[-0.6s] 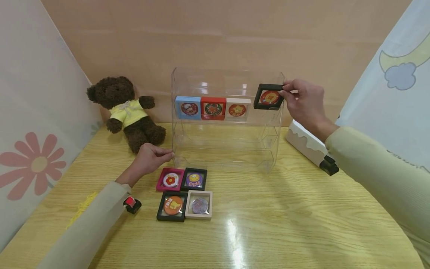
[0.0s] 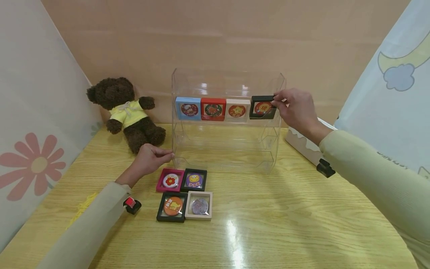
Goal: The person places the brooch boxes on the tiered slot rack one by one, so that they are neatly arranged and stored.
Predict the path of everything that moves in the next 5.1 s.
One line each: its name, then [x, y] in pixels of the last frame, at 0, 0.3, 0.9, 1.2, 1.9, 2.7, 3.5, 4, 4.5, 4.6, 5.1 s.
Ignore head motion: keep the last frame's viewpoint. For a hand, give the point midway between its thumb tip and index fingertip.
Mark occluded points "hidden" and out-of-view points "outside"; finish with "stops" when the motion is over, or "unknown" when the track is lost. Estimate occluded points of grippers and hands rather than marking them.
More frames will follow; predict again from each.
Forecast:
cream box with lavender brooch: [199, 205] [199, 205] [199, 205] [199, 205] [199, 205] [199, 205] [199, 206] [203, 208] [212, 211] [214, 211] [220, 209]
right hand: [279, 100] [278, 101] [276, 104] [276, 105] [275, 107] [225, 191] [212, 206] [215, 211] [224, 214] [227, 212] [234, 204]

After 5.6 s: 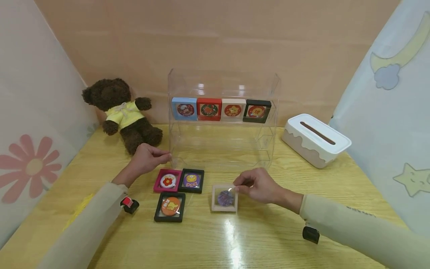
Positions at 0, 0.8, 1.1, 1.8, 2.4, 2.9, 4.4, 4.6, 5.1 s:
cream box with lavender brooch: [224, 198] [230, 164] [226, 153] [212, 134] [200, 128] [192, 133] [185, 134] stops
right hand: [238, 191] [246, 161] [243, 152] [228, 134] [214, 126] [205, 130] [203, 140] [203, 155] [206, 177]

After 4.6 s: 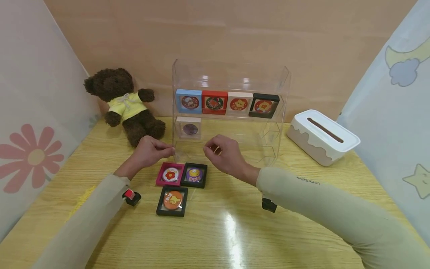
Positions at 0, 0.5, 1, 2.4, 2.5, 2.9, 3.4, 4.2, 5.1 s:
black box with purple and yellow brooch: [194, 175] [194, 175] [194, 175] [201, 177] [201, 177] [204, 178] [208, 175] [214, 158] [218, 130]
right hand: [207, 150] [210, 173] [207, 175] [211, 179] [212, 179] [215, 177] [221, 173] [228, 156] [234, 126]

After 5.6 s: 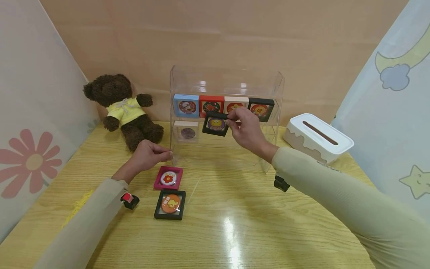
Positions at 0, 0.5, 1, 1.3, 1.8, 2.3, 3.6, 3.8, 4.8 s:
black box with purple and yellow brooch: [216, 124] [212, 129] [210, 131] stops
right hand: [230, 120] [225, 125] [223, 127] [222, 128] [221, 129] [221, 129] [190, 188] [186, 199] [182, 207]

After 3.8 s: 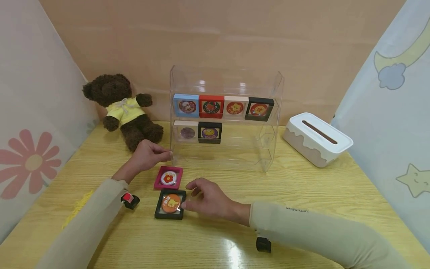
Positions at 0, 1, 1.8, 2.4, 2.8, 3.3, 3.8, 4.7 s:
black box with orange brooch: [171, 204] [172, 206] [189, 217] [207, 206] [216, 190] [230, 167] [238, 146] [239, 130]
right hand: [186, 198] [182, 206] [201, 219] [221, 204] [232, 188] [246, 166] [256, 144] [257, 128]

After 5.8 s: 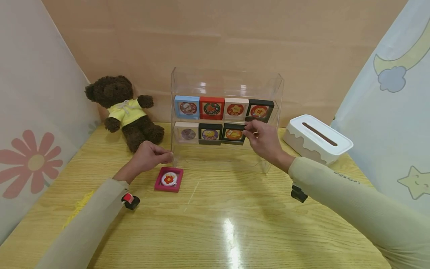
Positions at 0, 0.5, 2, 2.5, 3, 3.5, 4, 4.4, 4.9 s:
magenta box with flower brooch: [169, 179] [169, 179] [169, 179] [169, 179] [169, 179] [169, 179] [174, 184] [181, 187] [194, 191]
right hand: [248, 132] [247, 133] [223, 162] [196, 187] [182, 179] [180, 178] [183, 185] [190, 190] [205, 189]

